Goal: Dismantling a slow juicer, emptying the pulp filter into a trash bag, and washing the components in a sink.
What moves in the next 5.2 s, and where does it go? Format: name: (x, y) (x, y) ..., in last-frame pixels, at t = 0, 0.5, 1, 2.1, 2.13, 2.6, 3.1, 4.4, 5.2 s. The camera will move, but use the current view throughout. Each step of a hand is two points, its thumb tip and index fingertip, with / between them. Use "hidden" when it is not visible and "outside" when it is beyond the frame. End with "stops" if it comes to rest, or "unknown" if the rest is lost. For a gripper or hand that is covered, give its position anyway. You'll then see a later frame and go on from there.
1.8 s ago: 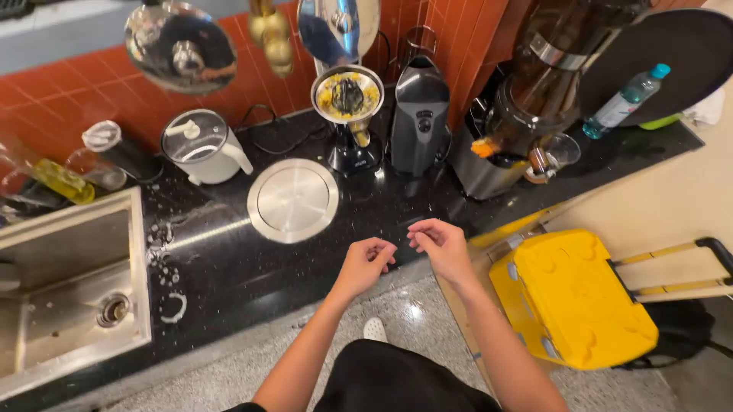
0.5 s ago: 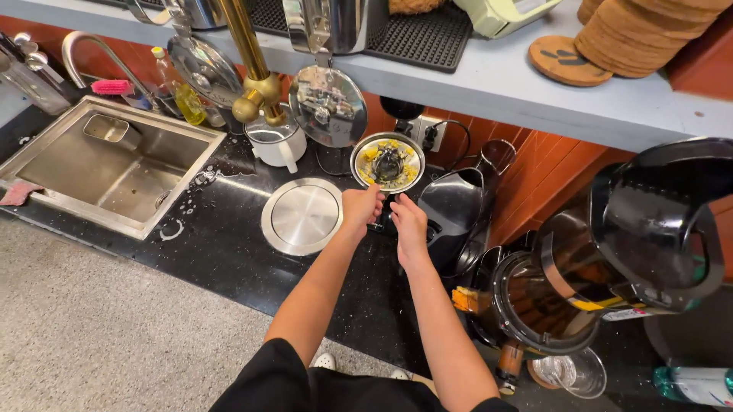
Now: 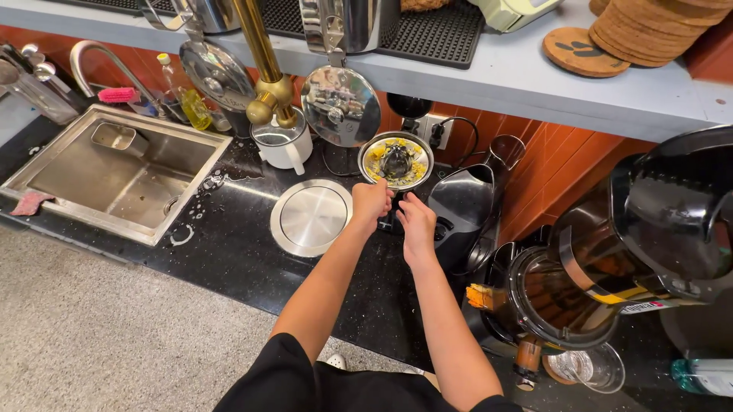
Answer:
clear citrus juicer bowl with pulp strainer: (395, 161) (395, 160) (394, 162) (347, 238) (343, 243) (320, 287) (316, 284) (340, 304) (340, 304)
black reamer cone: (395, 161) (395, 161) (393, 162) (348, 238) (345, 244) (322, 286) (317, 285) (343, 304) (343, 304)
slow juicer top assembly with hopper and drum: (607, 261) (607, 261) (607, 261) (607, 261) (607, 261) (607, 261) (607, 261) (574, 239) (575, 242)
left hand: (384, 181)/(390, 195) (381, 175)/(391, 189) (379, 177)/(389, 192) (332, 274)/(341, 288) (329, 279)/(338, 292) (311, 318)/(320, 329) (311, 307)/(317, 328) (555, 357)/(535, 246) (610, 317)/(576, 189)
right hand: (405, 202)/(408, 193) (404, 200)/(407, 191) (404, 193)/(420, 177) (390, 252)/(388, 232) (386, 256)/(385, 237) (358, 298)/(358, 279) (369, 304)/(372, 294) (603, 312)/(607, 271) (651, 309)/(599, 258)

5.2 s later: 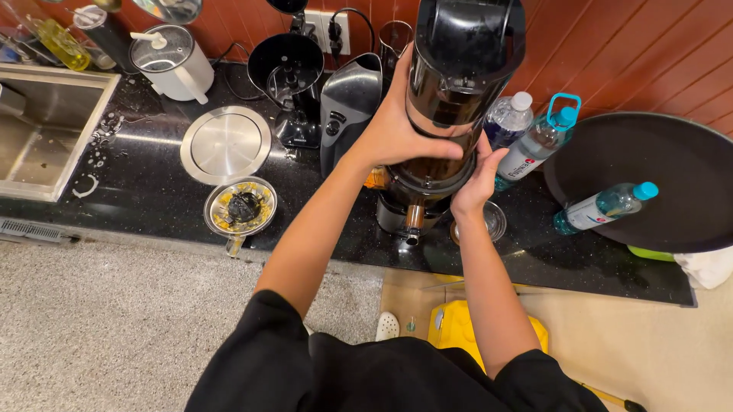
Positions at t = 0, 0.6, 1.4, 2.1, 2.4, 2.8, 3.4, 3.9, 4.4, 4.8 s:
left hand: (456, 154)/(419, 38) (456, 139)/(420, 40) (358, 24)/(439, 27) (401, 26)/(438, 13) (397, 21)/(449, 22) (402, 30)/(443, 18) (408, 35)/(434, 24) (439, 134)/(438, 21) (428, 172)/(424, 66) (450, 160)/(414, 83)
right hand: (505, 152)/(470, 120) (503, 155)/(474, 120) (406, 163)/(500, 98) (412, 152)/(477, 97) (417, 174)/(482, 100) (407, 193)/(484, 136) (411, 196)/(494, 134) (397, 201)/(464, 147) (393, 195)/(448, 158) (389, 193)/(446, 161)

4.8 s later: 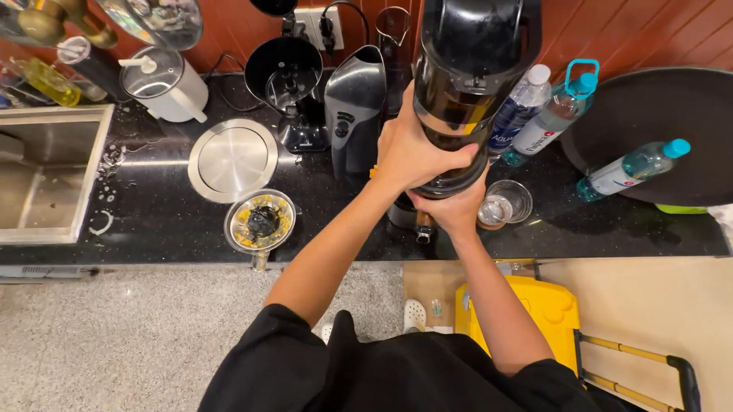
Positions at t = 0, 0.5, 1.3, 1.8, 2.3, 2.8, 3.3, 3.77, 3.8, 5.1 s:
slow juicer top assembly with hopper and drum: (460, 105) (453, 100) (442, 103) (433, 107) (436, 101) (428, 100) (435, 105) (433, 110) (434, 108) (329, 187)
left hand: (474, 150)/(423, 74) (476, 142)/(432, 101) (480, 129)/(420, 109) (415, 140)/(371, 111) (425, 133)/(411, 72) (390, 149)/(388, 111) (396, 174)/(386, 119) (416, 210)/(405, 112) (418, 210)/(404, 111) (364, 282)/(300, 189)
right hand: (408, 190)/(463, 148) (403, 181)/(470, 139) (408, 175)/(465, 143) (411, 193)/(476, 139) (409, 152)/(463, 85) (419, 157)/(442, 100) (432, 161)/(449, 103) (434, 209)/(472, 117) (434, 207)/(473, 117) (377, 266)/(368, 178)

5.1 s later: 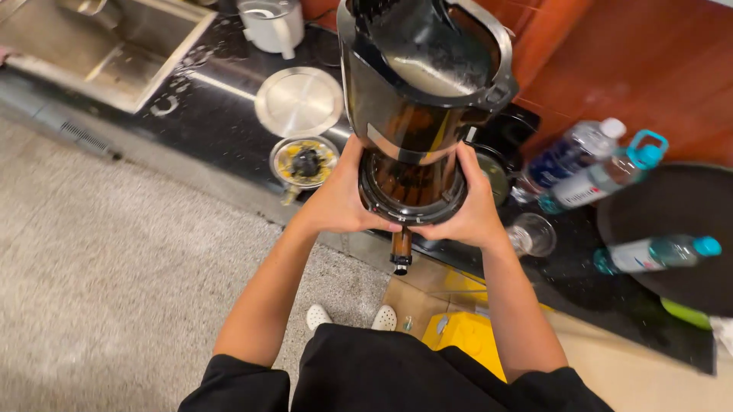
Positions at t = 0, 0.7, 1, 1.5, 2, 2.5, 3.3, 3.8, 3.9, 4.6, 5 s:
clear citrus juicer bowl with pulp strainer: (305, 162) (305, 162) (305, 162) (305, 162) (305, 162) (305, 162) (305, 162) (288, 156) (268, 155) (49, 109) (48, 69)
black reamer cone: (305, 162) (305, 162) (305, 162) (305, 162) (305, 162) (305, 162) (305, 162) (289, 157) (268, 157) (53, 111) (52, 71)
slow juicer top assembly with hopper and drum: (415, 132) (97, 153) (52, 123) (109, 51) (147, 40) (153, 36) (142, 35) stops
left hand: (403, 229)/(385, 126) (140, 245)/(87, 152) (98, 208)/(44, 122) (133, 122)/(117, 64) (154, 104)/(159, 52) (152, 100)/(168, 61) (281, 172)/(288, 181) (274, 166)/(282, 176) (248, 166)/(258, 172) (32, 131)/(55, 134) (3, 79)/(8, 79)
right hand: (414, 225)/(441, 145) (167, 237)/(167, 148) (122, 203)/(118, 121) (134, 116)/(141, 59) (155, 100)/(178, 58) (158, 99)/(189, 58) (309, 217)/(312, 214) (313, 180)/(334, 178) (299, 183)/(315, 179) (94, 126)/(115, 115) (87, 79)/(101, 68)

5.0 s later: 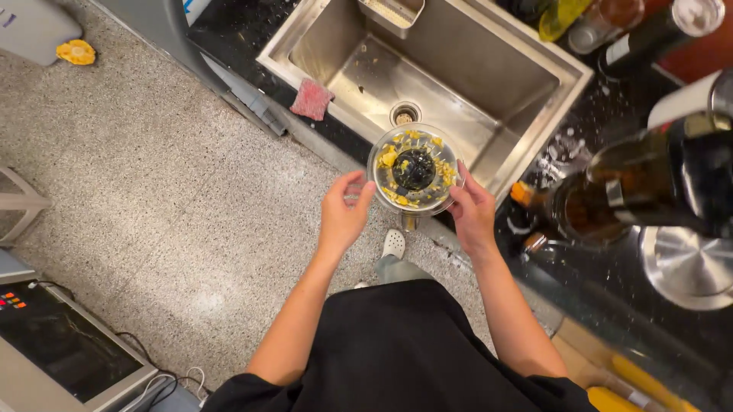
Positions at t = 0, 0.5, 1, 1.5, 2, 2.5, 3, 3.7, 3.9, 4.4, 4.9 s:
clear citrus juicer bowl with pulp strainer: (415, 169) (393, 119) (376, 86) (386, 87) (388, 83) (387, 86) (387, 79) (389, 87) (391, 90) (394, 90) (401, 95)
black reamer cone: (413, 169) (391, 120) (375, 86) (386, 86) (386, 85) (385, 86) (387, 80) (390, 87) (392, 90) (394, 87) (385, 50)
left hand: (372, 186)/(362, 173) (366, 127)/(367, 90) (341, 98)/(331, 95) (357, 107)/(356, 108) (363, 106)/(355, 103) (368, 121)/(366, 110) (364, 111)/(363, 109) (365, 116)/(365, 114) (376, 111)/(373, 106) (383, 111)/(408, 80) (384, 71)/(395, 47)
right hand: (454, 187)/(458, 161) (433, 143)/(441, 119) (397, 127)/(421, 115) (401, 127)/(425, 122) (399, 118)/(423, 113) (403, 117)/(418, 109) (405, 114)/(420, 106) (403, 119)/(417, 110) (403, 120)/(417, 110) (404, 122)/(423, 114) (414, 125)/(430, 117)

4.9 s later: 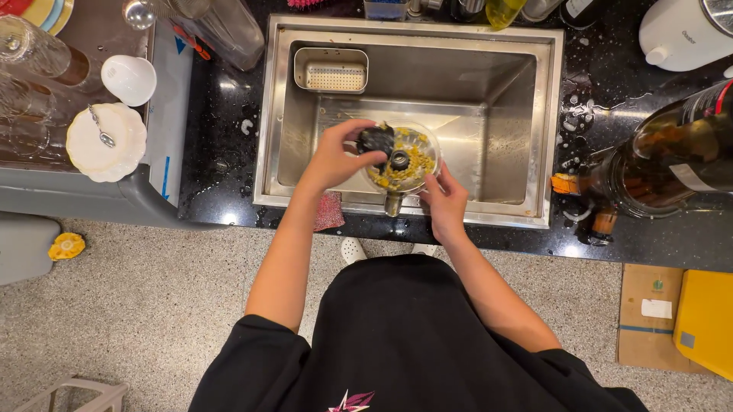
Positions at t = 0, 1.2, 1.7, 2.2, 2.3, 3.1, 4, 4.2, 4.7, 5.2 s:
clear citrus juicer bowl with pulp strainer: (401, 158) (509, 156) (507, 162) (486, 159) (489, 159) (508, 161) (440, 168) (438, 171) (426, 159) (419, 162)
black reamer cone: (374, 142) (443, 154) (437, 164) (417, 137) (420, 138) (435, 175) hidden hidden hidden hidden
small black inner reamer piece: hidden hidden hidden (440, 145) (446, 142) (467, 143) stops
left hand: (382, 157)/(376, 127) (454, 156)/(434, 143) (447, 159)/(425, 160) (431, 136)/(400, 133) (429, 137)/(399, 136) (443, 181)/(431, 173) (438, 182)/(436, 158) (436, 186)/(431, 162) (428, 173)/(421, 155) (424, 176)/(411, 159)
right hand: (427, 176)/(435, 156) (535, 186)/(546, 170) (533, 188)/(546, 171) (514, 173)/(532, 156) (516, 170)/(534, 153) (546, 182)/(547, 170) (473, 173)/(479, 156) (474, 174)/(478, 158) (465, 156)/(465, 145) (460, 151)/(450, 143)

